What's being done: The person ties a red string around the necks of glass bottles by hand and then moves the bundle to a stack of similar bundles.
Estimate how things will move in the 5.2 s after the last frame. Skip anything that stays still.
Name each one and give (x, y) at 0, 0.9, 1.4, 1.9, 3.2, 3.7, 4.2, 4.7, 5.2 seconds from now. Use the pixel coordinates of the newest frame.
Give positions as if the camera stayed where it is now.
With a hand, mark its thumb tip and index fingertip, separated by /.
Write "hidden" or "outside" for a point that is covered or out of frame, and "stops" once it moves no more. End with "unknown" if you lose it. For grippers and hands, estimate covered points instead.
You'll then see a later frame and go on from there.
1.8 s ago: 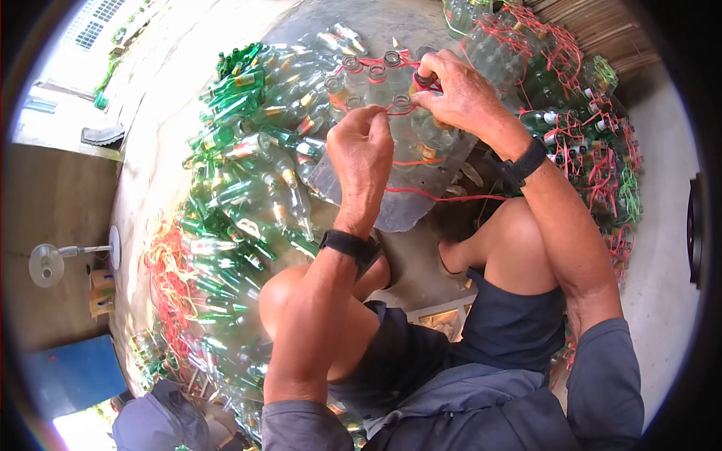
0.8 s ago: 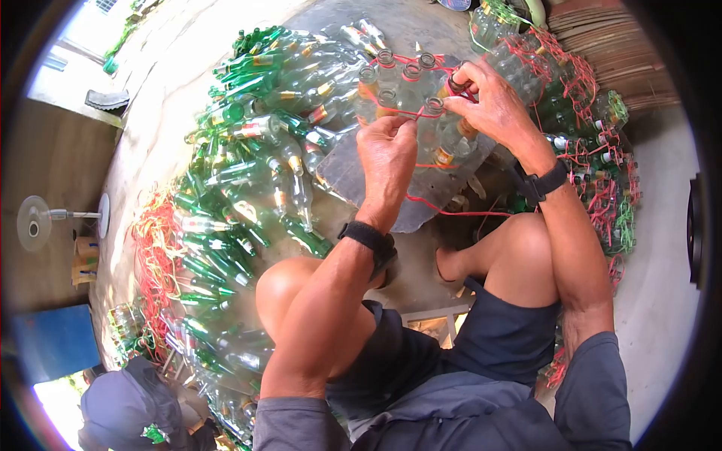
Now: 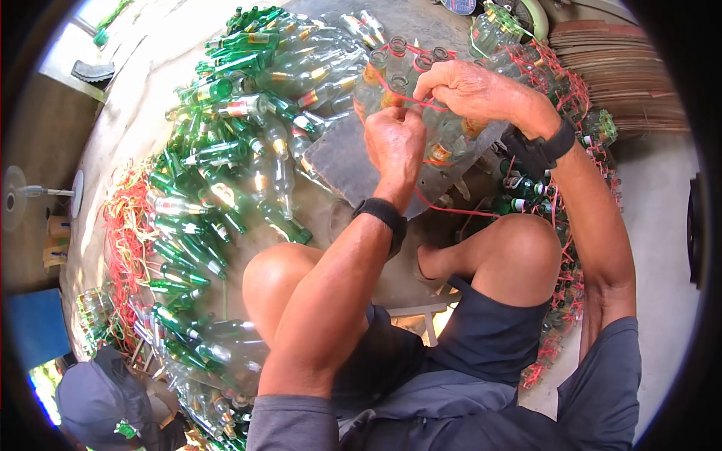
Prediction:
red string: (420, 104) (420, 100) (427, 96) (431, 93) (429, 92) (430, 93) (429, 94) (428, 96) (419, 95)
left hand: (415, 109)/(414, 117) (417, 103)/(417, 122) (420, 102)/(423, 113) (419, 102)/(425, 109) (412, 104)/(423, 103) (418, 101)/(427, 108) (412, 106)/(420, 112) (403, 111)/(411, 124) (403, 96)/(406, 104)
right hand: (437, 94)/(427, 98) (448, 79)/(446, 77) (452, 70)/(453, 60) (444, 51)/(455, 45) (416, 45)/(426, 42) (432, 50)/(436, 46) (428, 52)/(427, 51) (427, 52)/(426, 48) (429, 101)/(436, 91)

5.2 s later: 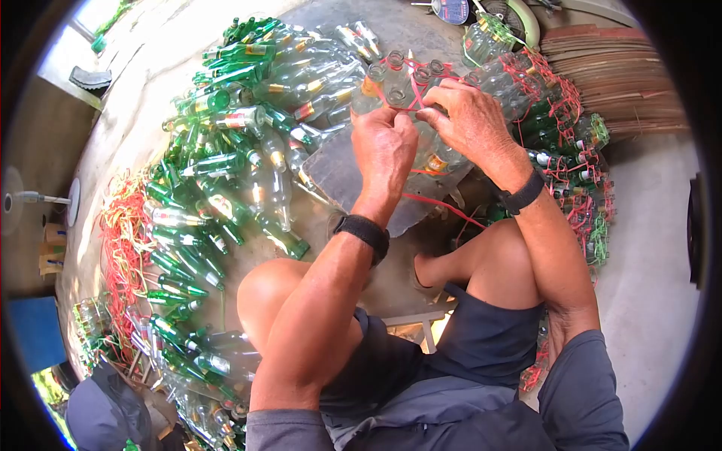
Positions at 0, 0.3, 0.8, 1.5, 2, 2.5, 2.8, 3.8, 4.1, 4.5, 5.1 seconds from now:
red string: (415, 108) (412, 110) (413, 109) (412, 104) (408, 102) (407, 101) (408, 103) (409, 102) (408, 103) (415, 108) (414, 127)
left hand: (400, 110)/(403, 117) (398, 116)/(401, 121) (401, 107)/(387, 115) (404, 84)/(390, 86) (397, 73)/(390, 68) (387, 76)/(382, 70) (380, 84)/(380, 77) (382, 89)/(366, 71) (379, 91)/(361, 71) (387, 99)/(373, 79) (410, 129)/(388, 107)
right hand: (425, 114)/(432, 104) (424, 113)/(432, 103) (422, 112)/(430, 103) (424, 106)/(431, 107) (421, 106)/(431, 107) (420, 107)/(427, 103) (419, 108)/(428, 102) (467, 136)/(491, 138) (462, 132)/(486, 134) (472, 122)/(487, 120) (476, 103)/(486, 89)

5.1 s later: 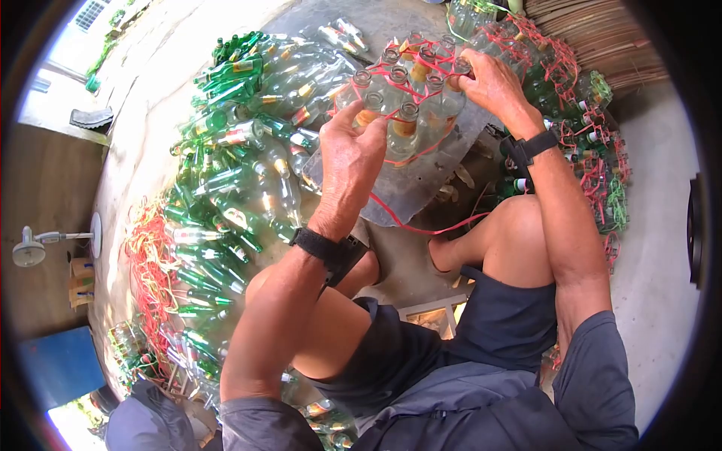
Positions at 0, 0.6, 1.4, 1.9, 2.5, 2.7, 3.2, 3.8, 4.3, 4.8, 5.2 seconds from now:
bundle of clear glass bottles: (406, 99) (407, 97) (388, 104) (380, 101) (379, 104) (374, 104) (373, 103) (377, 102) (385, 98) stops
red string: (389, 116) (387, 117) (388, 115) (385, 114) (387, 114) (387, 112) (390, 110) (398, 105) stops
left hand: (384, 120)/(363, 102) (379, 121)/(367, 117) (387, 119)/(392, 126) (383, 113)/(390, 125) (386, 114)/(392, 129) (386, 112)/(393, 126) (388, 111)/(397, 128) (391, 105)/(398, 119) stops
right hand: (455, 80)/(464, 63) (470, 82)/(469, 66) (406, 97)/(396, 106) (403, 109)/(397, 117) (404, 110)/(396, 113) (400, 113)/(398, 112) (406, 101)/(408, 96) (416, 84)/(424, 77) (414, 67)/(422, 60) (398, 57)/(407, 54) (400, 58)/(406, 56)

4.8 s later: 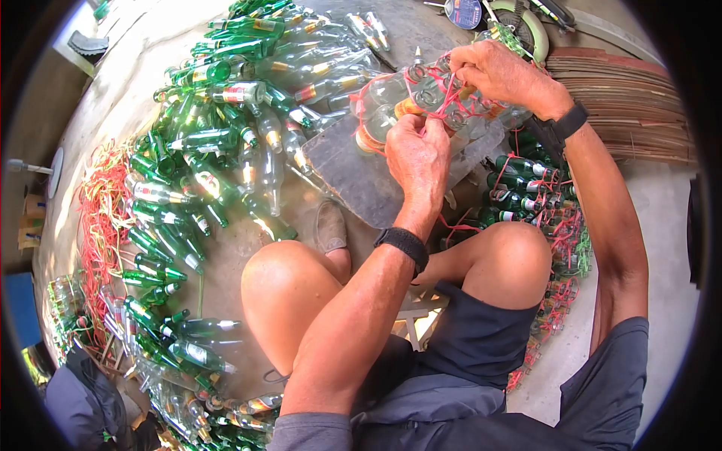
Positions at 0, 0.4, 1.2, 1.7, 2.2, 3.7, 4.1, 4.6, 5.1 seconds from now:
bundle of clear glass bottles: (429, 101) (428, 102) (427, 101) (428, 102) (429, 104) (454, 111) (462, 108) stops
red string: (444, 108) (443, 109) (440, 112) (435, 113) (437, 116) (430, 111) (436, 105) (434, 84) (422, 84)
left hand: (434, 115)/(435, 127) (433, 114)/(435, 124) (426, 121)/(429, 131) (418, 122)/(420, 130) (417, 123)/(419, 130) (420, 106)/(412, 104) (430, 87)/(425, 85) (428, 80)/(417, 80) (422, 82)/(403, 81)
right hand: (461, 69)/(468, 70) (459, 70)/(463, 70) (459, 76)/(450, 80) (464, 78)/(449, 78) (457, 87)/(449, 87) (442, 112)/(444, 108) (446, 114)/(444, 110) (449, 116)/(447, 111) (448, 120)/(450, 113)

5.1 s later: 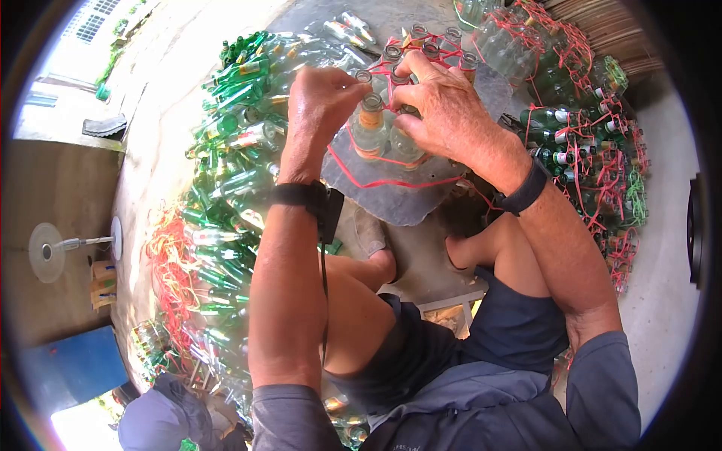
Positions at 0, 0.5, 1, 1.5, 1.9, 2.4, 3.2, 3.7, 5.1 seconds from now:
bundle of clear glass bottles: (408, 95) (414, 95) (417, 91) (421, 92) (434, 99) (447, 106) (443, 98) (437, 101) (412, 95)
red string: (372, 86) (362, 95) (359, 97) (358, 101) (372, 109) (387, 125) (381, 126) (393, 129) (414, 131)
left hand: (369, 86)/(355, 90) (360, 93)/(350, 100) (352, 93)/(358, 106) (354, 95)/(357, 107) (370, 108)/(372, 126) (390, 119)/(392, 134) (380, 123)/(385, 130) (393, 127)/(395, 134) (414, 133)/(420, 135)
right hand: (403, 114)/(405, 105) (405, 112)/(405, 104) (401, 125)/(416, 109) (405, 121)/(419, 108) (429, 125)/(440, 113) (447, 121)/(445, 109) (451, 125)/(449, 116) (457, 114)/(458, 107) (433, 105)/(436, 104)

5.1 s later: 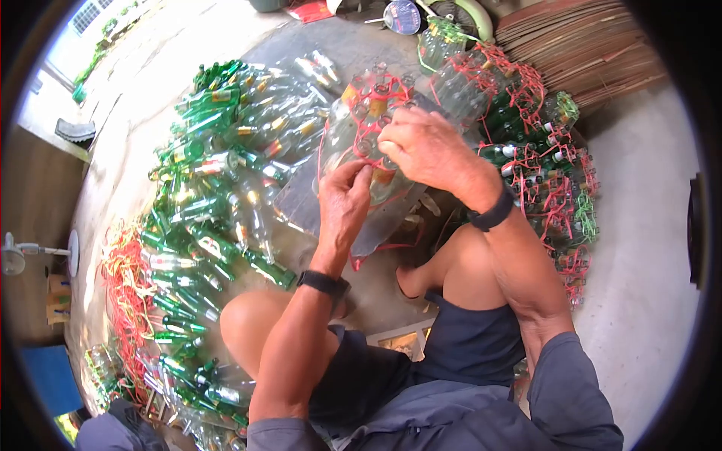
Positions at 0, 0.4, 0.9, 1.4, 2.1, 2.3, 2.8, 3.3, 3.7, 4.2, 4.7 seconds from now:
bundle of clear glass bottles: (370, 133) (375, 132) (364, 137) (354, 137) stops
left hand: (369, 167)/(374, 169) (366, 164)/(366, 166) (367, 162)/(366, 171) (369, 160)/(365, 178) (372, 154)/(370, 178) (375, 157)/(374, 182) (376, 159)/(382, 175) (375, 161)/(380, 176) (376, 159)/(382, 177) (376, 162)/(376, 184) (374, 158)/(374, 186)

